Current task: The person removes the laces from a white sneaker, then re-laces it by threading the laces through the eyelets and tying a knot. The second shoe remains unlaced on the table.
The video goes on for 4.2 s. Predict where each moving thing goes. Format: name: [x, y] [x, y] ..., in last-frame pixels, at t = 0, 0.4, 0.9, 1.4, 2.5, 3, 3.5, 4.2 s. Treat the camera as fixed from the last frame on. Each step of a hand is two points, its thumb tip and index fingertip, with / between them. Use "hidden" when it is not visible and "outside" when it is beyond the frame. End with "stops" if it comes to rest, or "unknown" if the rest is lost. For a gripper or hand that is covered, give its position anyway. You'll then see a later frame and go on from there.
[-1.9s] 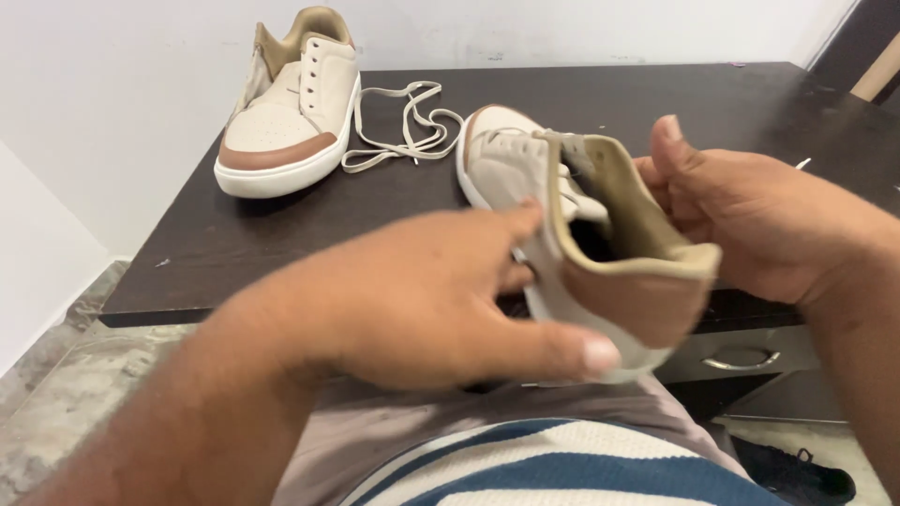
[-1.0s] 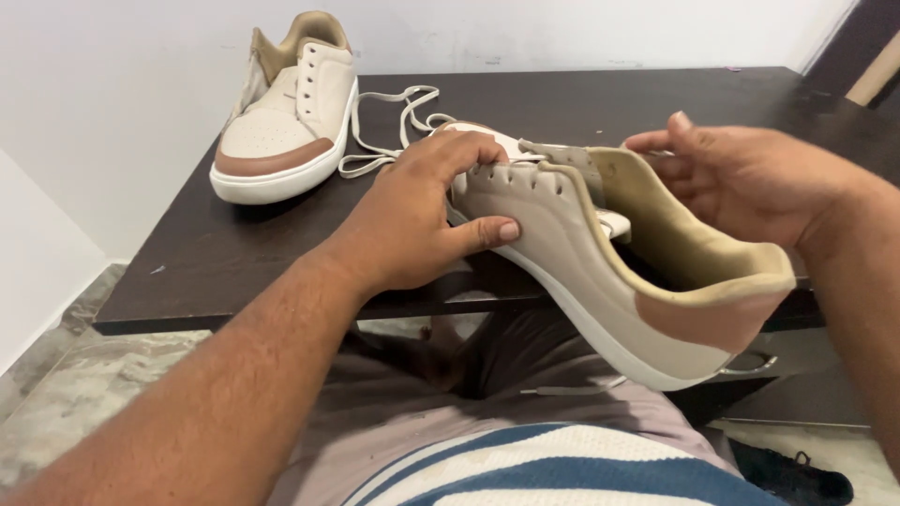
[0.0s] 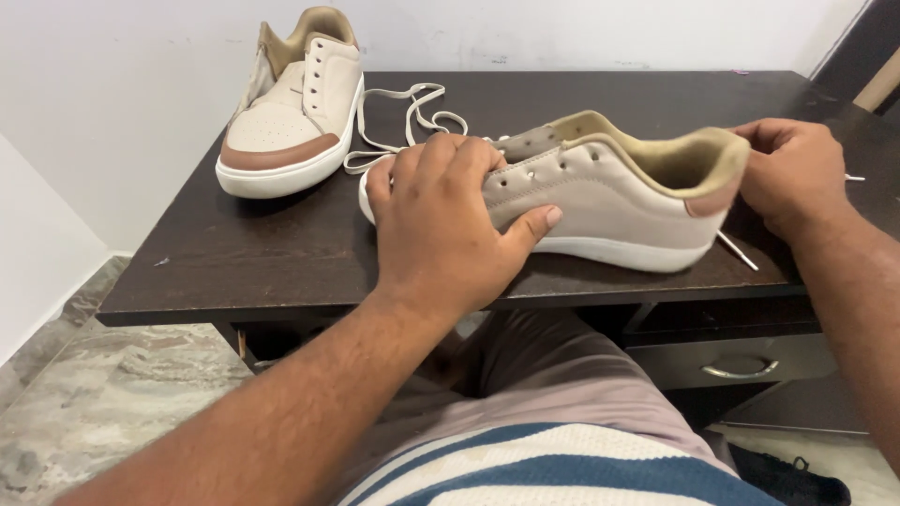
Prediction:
cream sneaker with tan trim: [570, 204] [566, 196] [562, 192] [553, 191] [549, 192] stops
cream flat shoelace: [731, 247] [728, 242] [484, 165] [489, 154] [497, 129] [516, 184] [507, 190] [523, 181]
left hand: [552, 220]/[499, 174] [540, 189]/[482, 151] [511, 171]/[467, 159] [516, 169]/[474, 153] [494, 135]/[490, 138] [505, 230]/[501, 230] [479, 145]/[513, 112] [489, 134]/[483, 130]
right hand: [707, 146]/[723, 143] [733, 121]/[736, 132] [639, 40]/[648, 33] [536, 85]/[566, 118] [530, 87]/[561, 116] [534, 86]/[564, 120] [532, 83]/[559, 111] [533, 83]/[561, 118]

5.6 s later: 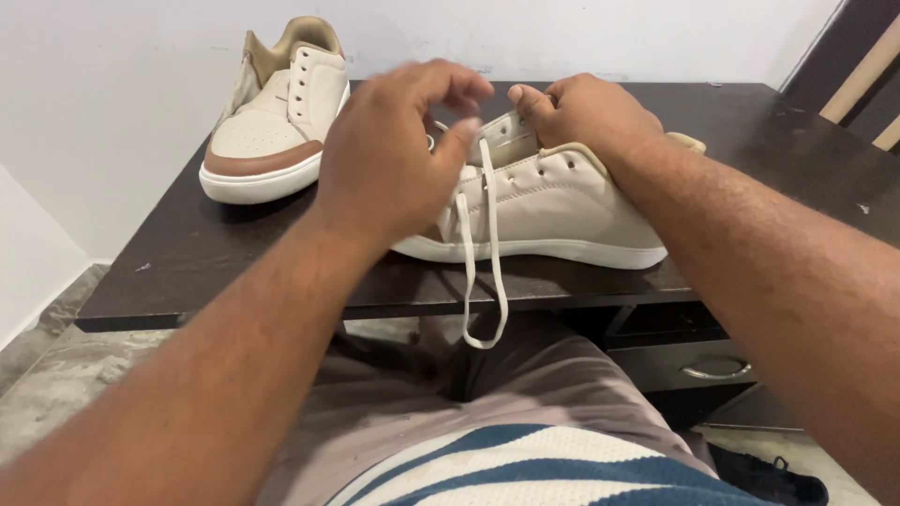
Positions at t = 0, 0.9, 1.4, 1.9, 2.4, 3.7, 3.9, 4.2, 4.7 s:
cream sneaker with tan trim: [523, 200] [522, 199] [521, 198] [517, 185] [519, 196] [528, 198] [508, 149] [558, 209] [529, 202]
cream flat shoelace: [494, 260] [490, 252] [479, 254] [587, 308] [488, 236] [515, 304] [614, 320] [441, 370] [442, 358]
left hand: [472, 134]/[482, 107] [471, 159]/[481, 167] [457, 148]/[468, 156] [579, 295]/[608, 295] [623, 372]/[644, 386] [506, 144]/[505, 138] [606, 263]/[621, 245] [544, 203]/[537, 183] [449, 159]/[424, 171]

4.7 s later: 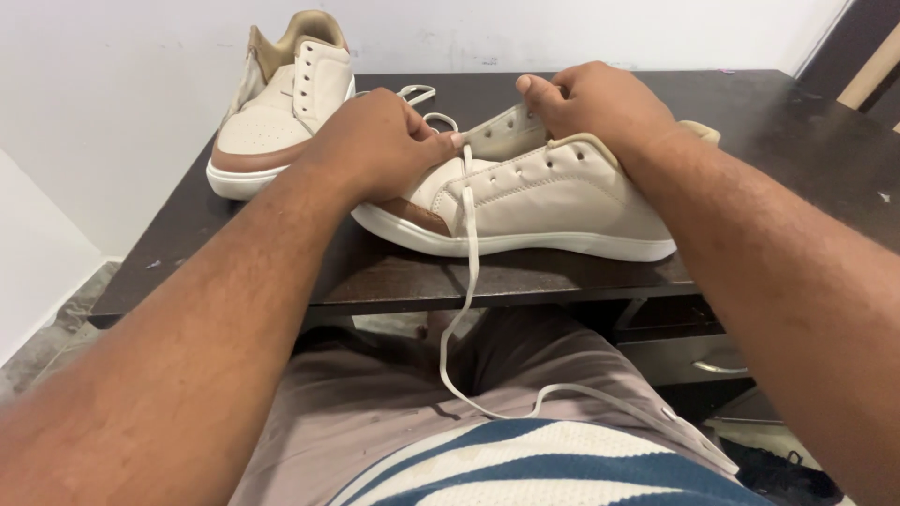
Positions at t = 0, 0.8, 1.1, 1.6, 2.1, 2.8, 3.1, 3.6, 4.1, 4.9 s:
cream sneaker with tan trim: [534, 190] [523, 203] [520, 204] [513, 206] [528, 158] [548, 166] [550, 171] [542, 166] [522, 209] [526, 182]
cream flat shoelace: [447, 344] [515, 325] [521, 325] [528, 329] [531, 326] [530, 323] [541, 320] [545, 308] [548, 314] [549, 315]
left hand: [454, 147]/[429, 159] [491, 153]/[459, 191] [489, 153]/[477, 195] [489, 155]/[470, 110] [496, 152]/[478, 170] [489, 156]/[481, 180] [491, 160]/[480, 182] [482, 159]/[481, 182] [486, 156]/[487, 182] [488, 155]/[487, 179]
right hand: [522, 88]/[546, 113] [512, 137]/[524, 131] [509, 150]/[518, 146] [504, 159]/[518, 160] [528, 166]/[542, 170] [552, 214]/[573, 225] [564, 250]/[587, 263] [553, 235]/[567, 195] [492, 173]/[518, 167] [536, 158]/[540, 169]

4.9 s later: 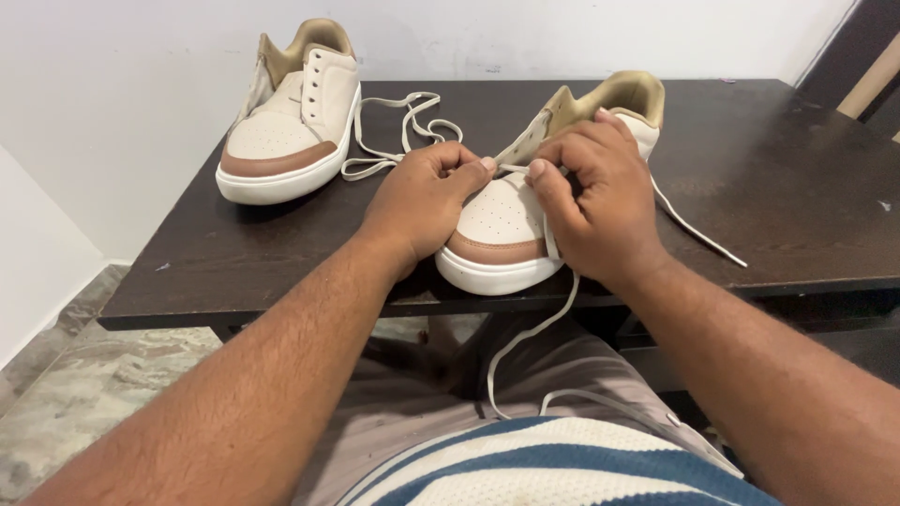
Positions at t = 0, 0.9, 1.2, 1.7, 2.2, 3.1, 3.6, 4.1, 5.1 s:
cream sneaker with tan trim: [527, 190] [540, 162] [537, 157] [507, 212] [506, 209] [543, 176] [521, 213] stops
right hand: [538, 167]/[541, 177] [527, 199]/[545, 189] [518, 196]/[532, 179] [496, 173]/[511, 172] [510, 172]/[523, 170] [548, 240]/[561, 232] [485, 180]/[515, 181] [511, 175]/[527, 175] [495, 152]/[508, 163]

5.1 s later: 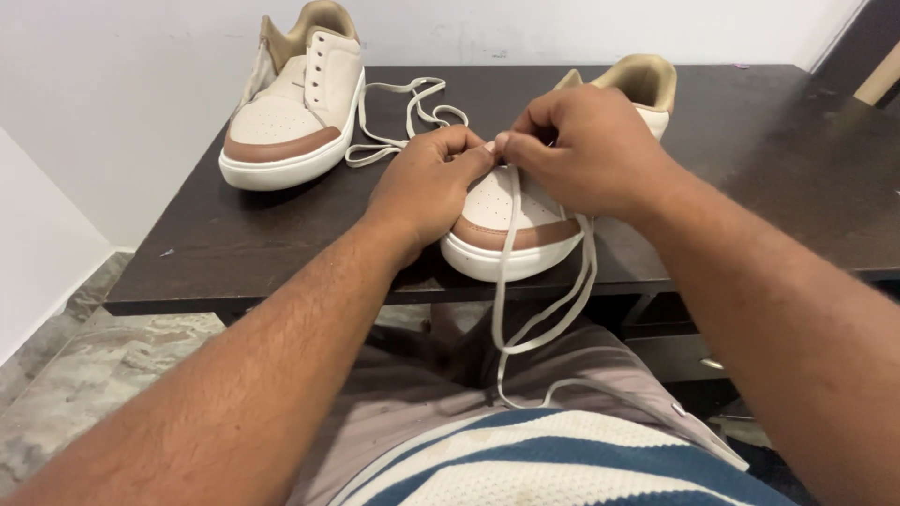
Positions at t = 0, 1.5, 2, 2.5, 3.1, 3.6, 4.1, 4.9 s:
cream sneaker with tan trim: [532, 200] [556, 154] [539, 182] [533, 196] [561, 153] [557, 161] [568, 164] [586, 168]
cream flat shoelace: [555, 316] [573, 345] [554, 306] [557, 306] [526, 337] [582, 295] stops
left hand: [494, 147]/[495, 171] [499, 141]/[499, 169] [494, 146]/[498, 168] [495, 146]/[500, 164] [495, 150]/[493, 174] [496, 147]/[491, 171] [473, 108]/[487, 147] [513, 171]/[494, 178]
right hand: [504, 137]/[516, 149] [531, 290]/[545, 287] [530, 185]/[554, 183] [507, 158]/[521, 159] [516, 296]/[523, 288] [617, 144]/[635, 115] [609, 197]/[659, 114] [588, 188]/[598, 131]

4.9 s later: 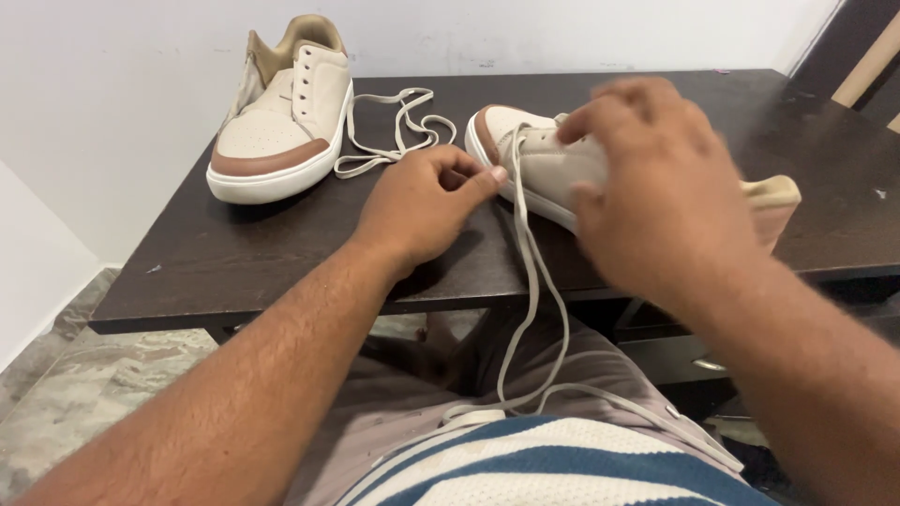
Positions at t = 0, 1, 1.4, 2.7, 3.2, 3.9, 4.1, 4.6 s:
cream sneaker with tan trim: [570, 176] [570, 176] [570, 176] [570, 176] [614, 214] [530, 242] [524, 242] [521, 242]
cream flat shoelace: [539, 295] [497, 287] [479, 285] [498, 309] [469, 267] [428, 292] [428, 292] [425, 263]
left hand: [499, 180]/[480, 188] [461, 155]/[463, 168] [475, 152]/[489, 184] [549, 204]/[536, 222] [478, 209]/[420, 184] [537, 188]/[471, 151] [487, 148]/[474, 186] [418, 257]/[417, 249]
right hand: [573, 196]/[579, 140] [504, 257]/[525, 240] [526, 206]/[526, 145] [695, 160]/[712, 159] [675, 152]/[644, 174] [611, 196]/[622, 184] [603, 205]/[622, 187] [595, 142]/[590, 136]

